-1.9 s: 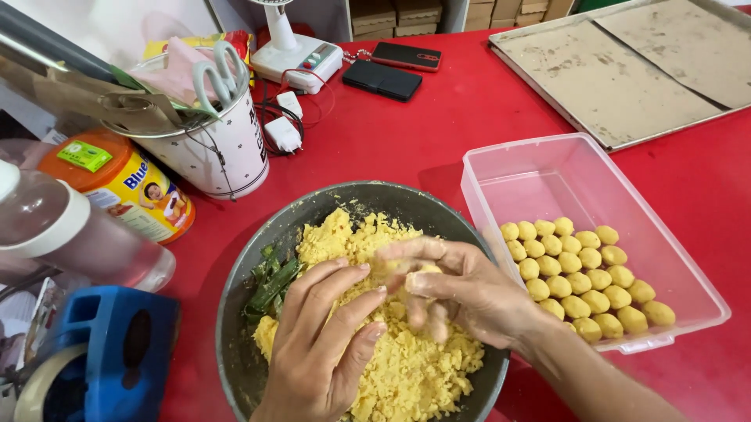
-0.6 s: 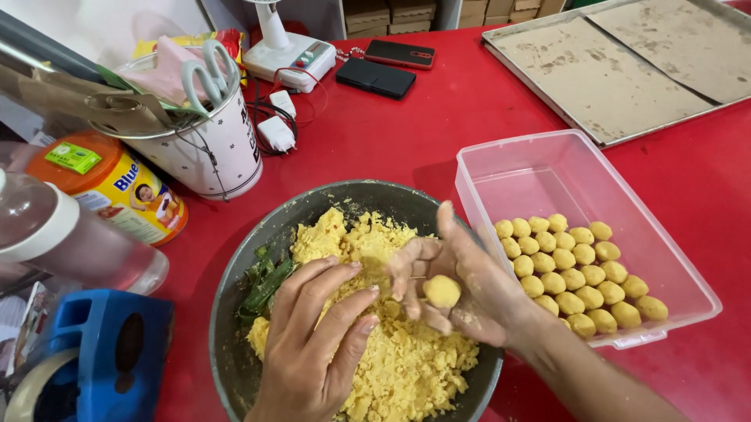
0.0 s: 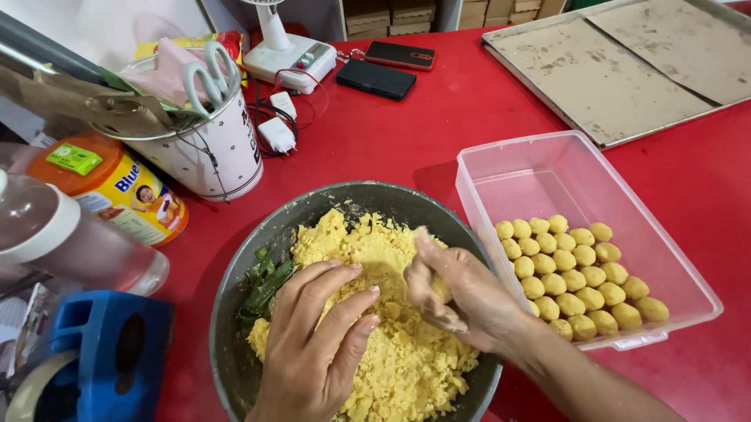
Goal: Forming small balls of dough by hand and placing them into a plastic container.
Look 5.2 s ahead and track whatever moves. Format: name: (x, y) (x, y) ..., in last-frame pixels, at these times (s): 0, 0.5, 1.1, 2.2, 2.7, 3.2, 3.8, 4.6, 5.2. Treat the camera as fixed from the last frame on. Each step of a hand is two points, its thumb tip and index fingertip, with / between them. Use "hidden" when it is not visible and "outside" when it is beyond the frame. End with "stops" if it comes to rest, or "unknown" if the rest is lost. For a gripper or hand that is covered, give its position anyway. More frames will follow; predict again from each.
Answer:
small yellow dough ball: (440, 288) hidden hidden hidden (582, 181) (580, 215) (569, 188) (387, 291) (375, 283)
left hand: (371, 319)/(374, 293) (372, 319)/(375, 294) (374, 320)/(376, 295) (354, 313)/(362, 289) (359, 295)/(372, 278) (348, 301)/(356, 276) (364, 292)/(367, 276) (396, 313)/(383, 270) (387, 303)/(371, 266)
right hand: (421, 235)/(415, 294) (422, 235)/(438, 303) (453, 210)/(462, 288) (416, 237)/(403, 277) (572, 195)/(570, 188) (598, 202)/(583, 218) (573, 192)/(564, 186) (404, 297)/(397, 277) (422, 271)/(411, 260)

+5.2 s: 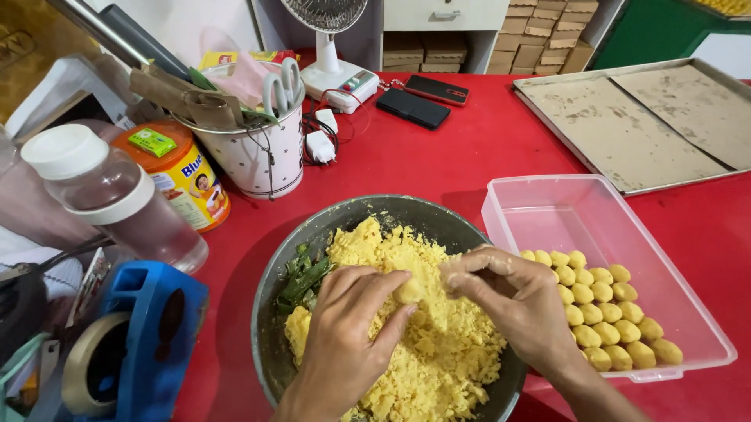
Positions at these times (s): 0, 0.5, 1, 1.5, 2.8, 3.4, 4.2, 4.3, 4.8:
small yellow dough ball: (407, 290) (435, 298) (467, 298) (452, 278) (470, 286) (551, 229) (601, 253) (603, 255) (589, 261)
left hand: (416, 309)/(405, 273) (438, 308)/(431, 280) (429, 312)/(425, 277) (416, 318)/(420, 281) (397, 323)/(402, 283) (388, 308)/(399, 283) (369, 308)/(376, 278) (371, 304)/(379, 275) (388, 294)/(393, 267)
right hand: (452, 283)/(442, 271) (448, 260)/(412, 275) (446, 248)/(450, 305) (460, 241)/(406, 266) (444, 250)/(414, 244) (522, 240)/(525, 240) (610, 241)/(599, 256) (615, 244)/(600, 256) (584, 237)/(576, 222)

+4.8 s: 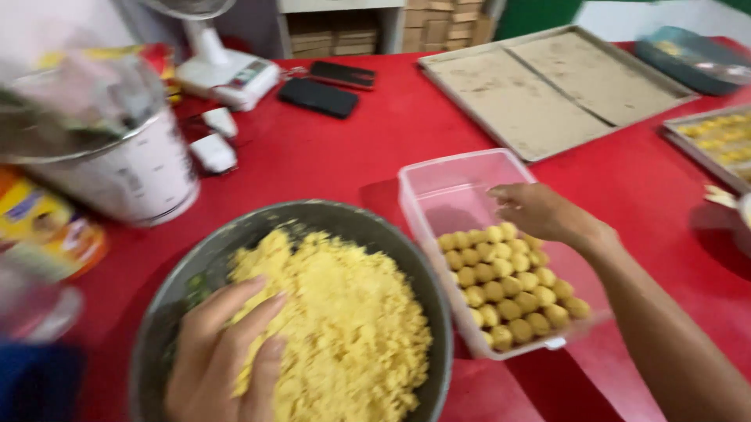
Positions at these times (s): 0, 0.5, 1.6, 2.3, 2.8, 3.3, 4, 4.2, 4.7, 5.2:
small yellow dough ball: hidden hidden hidden (353, 348) (346, 352) (341, 330) (353, 301) (362, 294) (350, 297) (353, 301)
left hand: (273, 335)/(280, 298) (243, 343)/(250, 301) (246, 340)/(257, 302) (247, 339)/(259, 303) (249, 337)/(260, 303) (253, 335)/(261, 303) (243, 255)/(257, 234) (243, 234)/(265, 222) (248, 249)/(265, 234) (249, 247)/(265, 233)
right hand: (497, 211)/(488, 197) (329, 364)/(312, 308) (368, 379)/(349, 371) (350, 350)/(337, 347) (345, 365)/(328, 350) (342, 338)/(320, 332) (340, 316)/(324, 304) (340, 304)/(327, 307) (343, 291)/(321, 291) (361, 265)/(382, 316)

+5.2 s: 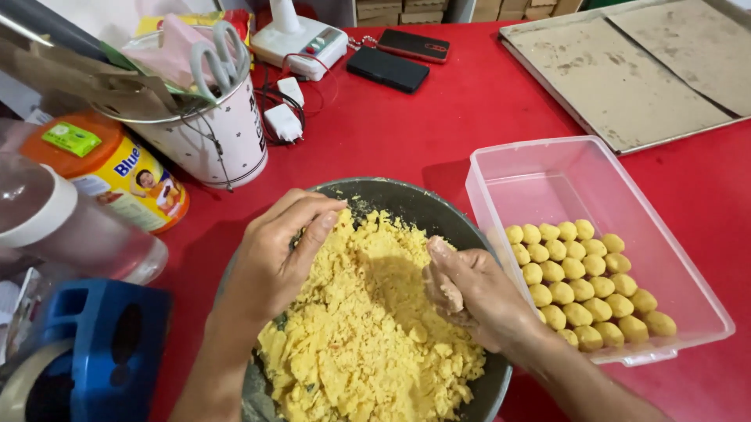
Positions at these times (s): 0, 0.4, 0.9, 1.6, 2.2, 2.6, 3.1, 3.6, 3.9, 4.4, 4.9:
small yellow dough ball: (422, 285) (424, 289) (432, 301) (458, 304) (425, 294) (405, 276) (401, 271) (399, 267) (412, 268) (425, 282) (431, 300)
left hand: (330, 221)/(343, 208) (331, 224)/(343, 211) (332, 228)/(344, 215) (334, 231)/(344, 217) (337, 236)/(344, 216) (401, 306)/(406, 252) (404, 295)/(402, 257) (400, 287)/(401, 257) (416, 292)/(417, 254) (434, 321)/(424, 246) (404, 279)/(410, 244)
right hand: (433, 249)/(450, 304) (423, 260)/(395, 270) (444, 248)/(415, 302) (442, 241)/(450, 308) (442, 243)/(404, 283) (418, 287)/(403, 255) (411, 285)/(409, 257) (426, 262)/(416, 253) (431, 261)/(427, 264) (421, 275)/(400, 259) (426, 265)/(417, 300)

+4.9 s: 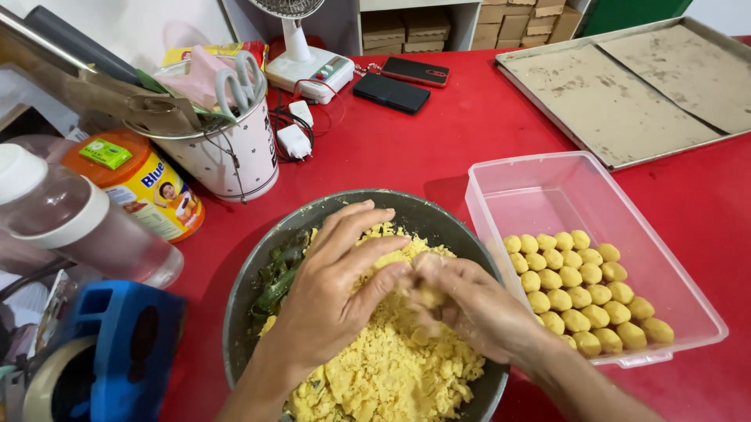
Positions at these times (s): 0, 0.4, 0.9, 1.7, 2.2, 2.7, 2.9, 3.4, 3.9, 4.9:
small yellow dough ball: (428, 294) (437, 292) (425, 296) (434, 279) (424, 293) (436, 292) (447, 279) (443, 288) (438, 296) (449, 298)
left hand: (401, 268)/(407, 240) (388, 254)/(397, 236) stops
right hand: (424, 262)/(415, 295) (402, 301)/(414, 290) (420, 270)/(417, 295) (437, 256)/(407, 271) (428, 256)/(399, 285) (429, 257)/(404, 285) (431, 247)/(412, 276) (433, 246)/(411, 281) (401, 309)/(401, 308) (424, 254)/(426, 301)

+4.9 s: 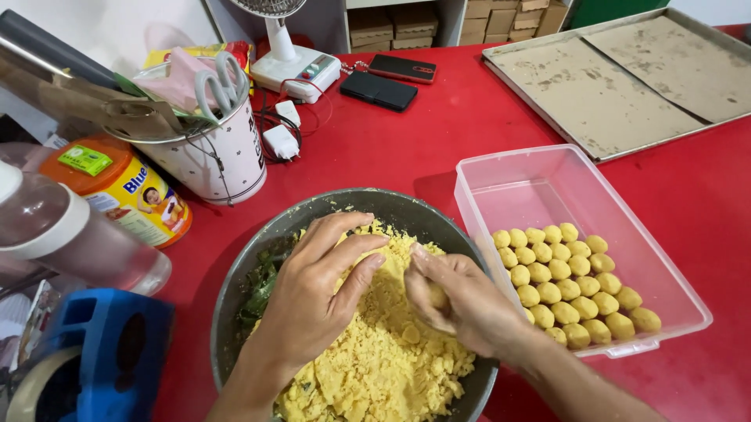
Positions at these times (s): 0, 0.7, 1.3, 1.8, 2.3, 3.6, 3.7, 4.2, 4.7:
small yellow dough ball: (437, 295) (443, 289) (420, 276) (454, 291) (562, 192) hidden hidden (463, 245) (401, 256)
left hand: (376, 258)/(386, 239) (376, 259)/(383, 238) (373, 256)/(380, 238) (375, 256)/(382, 238) (380, 247)/(388, 226) (373, 247)/(384, 234) (372, 248)/(383, 235) (422, 285)/(415, 233) (415, 279)/(404, 248)
right hand: (411, 252)/(414, 300) (418, 249)/(424, 297) (425, 234)/(379, 257) (443, 227)/(447, 305) (542, 203)/(546, 198) (595, 209)/(572, 213) (596, 214)/(580, 218) (478, 255)/(473, 219) (419, 262)/(414, 240)

